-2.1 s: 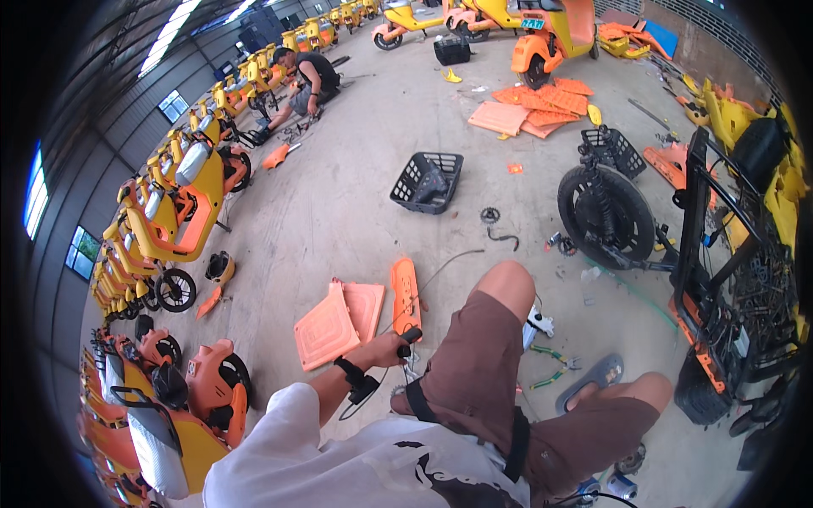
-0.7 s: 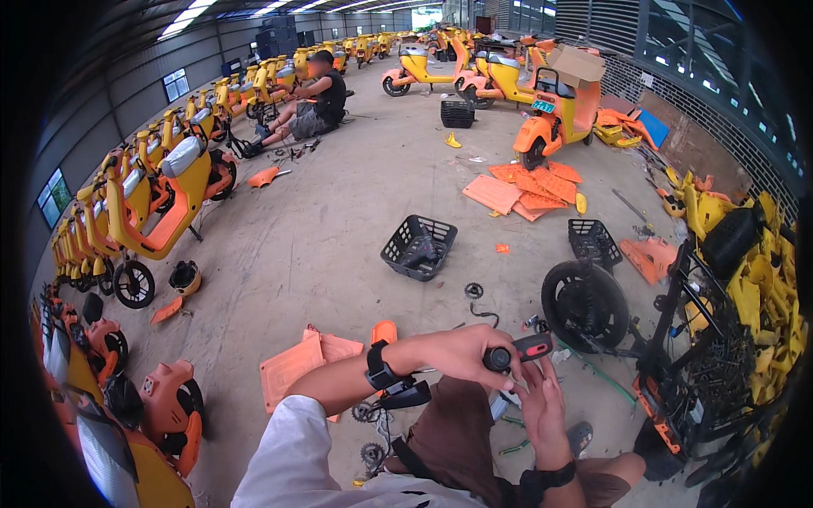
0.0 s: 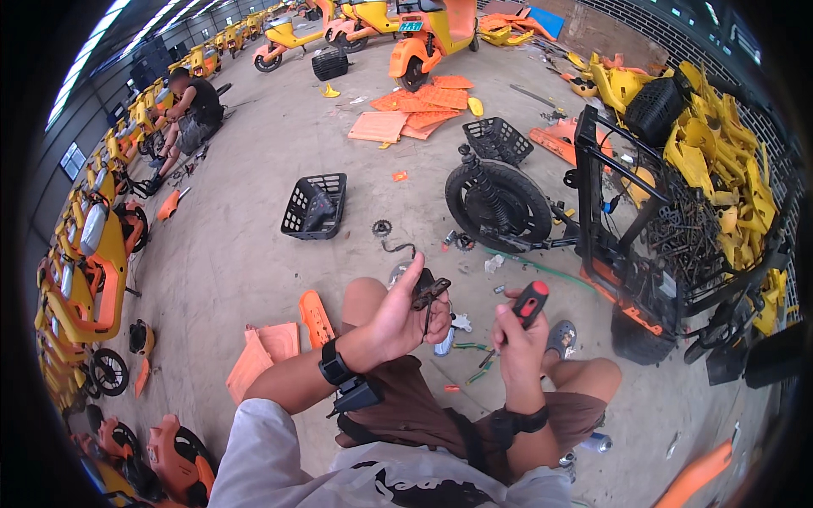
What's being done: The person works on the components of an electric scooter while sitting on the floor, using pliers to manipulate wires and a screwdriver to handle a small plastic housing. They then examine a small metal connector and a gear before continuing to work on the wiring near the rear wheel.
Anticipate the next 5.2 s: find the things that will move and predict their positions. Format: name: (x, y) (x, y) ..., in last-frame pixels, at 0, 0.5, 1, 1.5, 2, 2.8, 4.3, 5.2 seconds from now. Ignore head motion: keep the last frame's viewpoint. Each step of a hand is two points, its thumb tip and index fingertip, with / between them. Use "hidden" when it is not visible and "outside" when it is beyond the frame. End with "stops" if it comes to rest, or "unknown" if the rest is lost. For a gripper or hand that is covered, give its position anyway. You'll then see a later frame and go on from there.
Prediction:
black lock cylinder with cable: (428, 291) (451, 318) (513, 298) (556, 300) (501, 335) (503, 323) hidden (514, 308)
red and black screwdriver: (523, 312) (504, 317) (547, 311) (556, 325) (515, 344) (655, 324) (587, 344) (449, 207)
left hand: (414, 253)/(446, 302) (470, 332)/(467, 309) (431, 338)/(439, 298) (407, 225)/(419, 219) (433, 243)/(442, 243) (373, 254)/(376, 257) (375, 389)/(385, 380) (453, 190)/(467, 207)
right hand: (504, 306)/(509, 291) (490, 321)/(480, 304) (531, 307)/(528, 302) (553, 307)/(555, 310) (504, 340)/(506, 344) (638, 325)/(639, 330) (612, 336)/(601, 328) (521, 199)/(526, 219)

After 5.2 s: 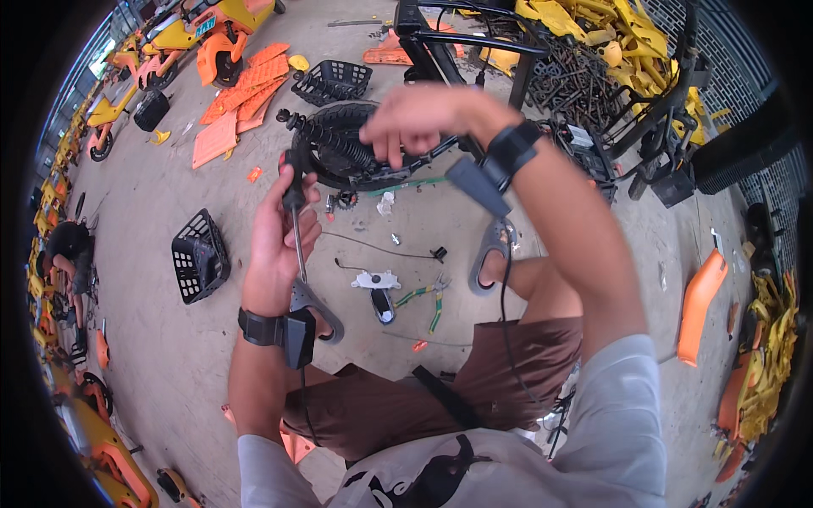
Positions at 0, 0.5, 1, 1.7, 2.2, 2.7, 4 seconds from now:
red and black screwdriver: (295, 193) (285, 198) (296, 205) (291, 213) (289, 214) (305, 228) (282, 395)
left hand: (288, 171)/(316, 179) (286, 176)/(304, 177) (290, 185)/(305, 191) (299, 203)/(304, 208) (296, 205)/(299, 210) (313, 223)/(312, 224) (301, 394)/(289, 384)
right hand: (374, 133)/(393, 150) (620, 128)/(629, 149) unknown

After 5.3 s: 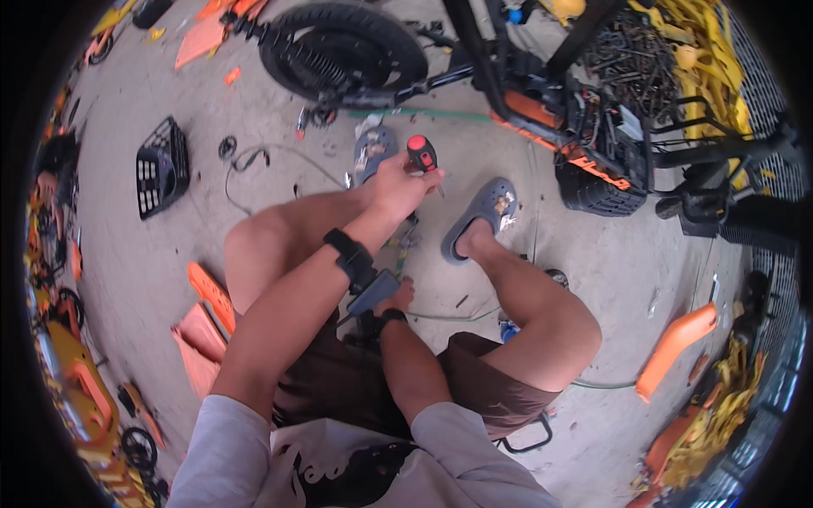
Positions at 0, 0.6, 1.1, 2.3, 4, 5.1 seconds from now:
red and black screwdriver: (424, 159) (398, 194) (396, 202) (393, 197) (417, 199) (408, 194)
green and yellow pliers: (403, 254) (403, 254) (420, 268) (412, 266) (424, 269) (439, 211)
left hand: (435, 170)/(431, 164) (408, 201)/(396, 202) (406, 212)/(399, 200) (401, 205)/(396, 199) (418, 208)/(414, 196) (412, 208)/(407, 197)
right hand: (387, 273)/(403, 278) (414, 281)/(425, 279) (400, 277)/(438, 286) (417, 270)/(398, 263) (407, 264)/(406, 271) (428, 230)/(457, 199)

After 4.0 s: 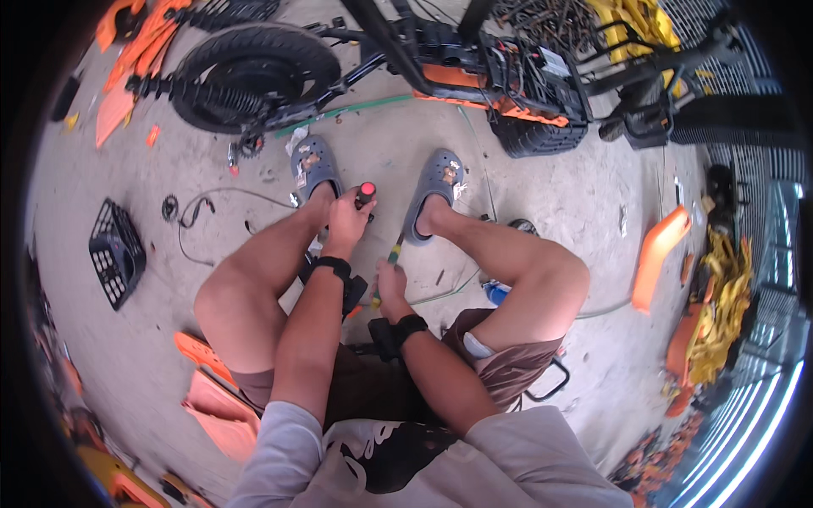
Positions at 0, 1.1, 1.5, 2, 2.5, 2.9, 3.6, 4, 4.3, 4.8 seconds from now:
green and yellow pliers: (393, 260) (388, 202) (401, 198) (442, 172) (430, 172) (431, 172) (427, 173) (406, 198) (417, 178) (395, 197)
right hand: (375, 261)/(376, 267) (384, 224)/(403, 185) (388, 225)/(405, 186) (420, 192)/(445, 167) (411, 197)/(434, 170) (411, 196)/(435, 168) (407, 200)/(433, 165) (389, 226)/(410, 188) (399, 209)/(425, 169) (389, 224)/(405, 181)

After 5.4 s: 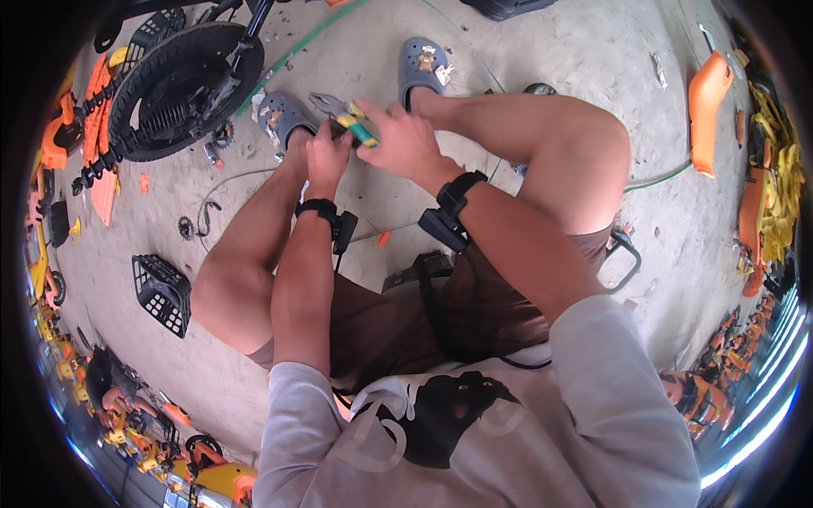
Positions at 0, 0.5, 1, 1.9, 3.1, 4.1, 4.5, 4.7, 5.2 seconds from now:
green and yellow pliers: (349, 122) (359, 99) (376, 74) (370, 78) (355, 124) (353, 124) (348, 114) (351, 129) (365, 89)
right hand: (363, 145)/(361, 95) (365, 135)/(374, 87) (370, 111)/(394, 68) (369, 114)/(390, 68) (361, 148)/(364, 95) (364, 151)/(371, 113) (359, 143)/(369, 104) (363, 157)/(370, 120) (366, 127)/(387, 95)

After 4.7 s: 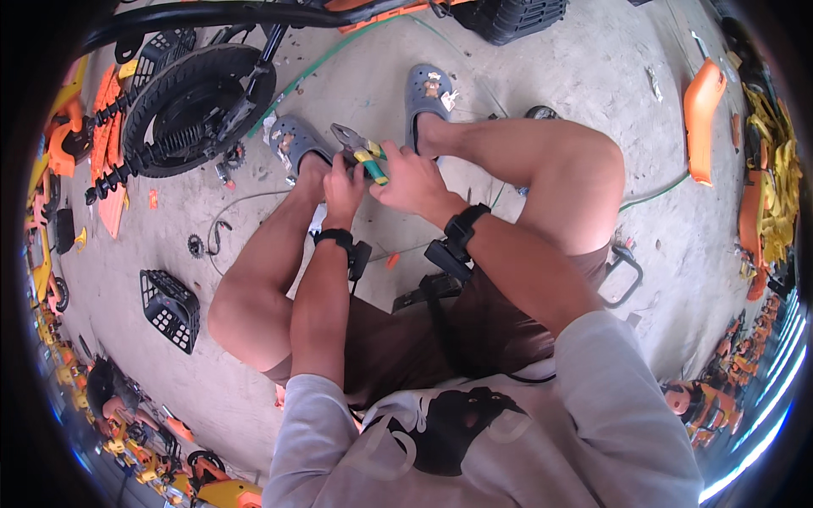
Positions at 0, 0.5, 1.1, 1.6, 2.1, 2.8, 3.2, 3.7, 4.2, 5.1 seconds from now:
red and black screwdriver: (348, 160) (339, 158) (327, 155) (344, 155) (348, 154) (355, 160) (354, 160) (353, 160) (322, 157) (347, 161)
green and yellow pliers: (365, 155) (378, 116) (403, 102) (401, 101) (380, 101) (373, 152) (360, 153) (375, 157) (423, 105) (406, 108)
left hand: (360, 163)/(349, 156) (355, 162)/(340, 160) (347, 153)/(332, 149) (361, 157)/(346, 151) (365, 160)/(351, 150) (372, 162)/(358, 150) (367, 162)/(353, 151) (367, 168)/(352, 157) (341, 155)/(326, 150) (363, 163)/(352, 156)
right hand: (376, 182)/(382, 146) (379, 153)/(399, 122) (386, 128)/(414, 112) (387, 130)/(414, 112) (376, 143)/(398, 104) (382, 182)/(390, 144) (374, 182)/(381, 140) (383, 188)/(396, 148) (397, 125)/(414, 126) (388, 130)/(411, 122)

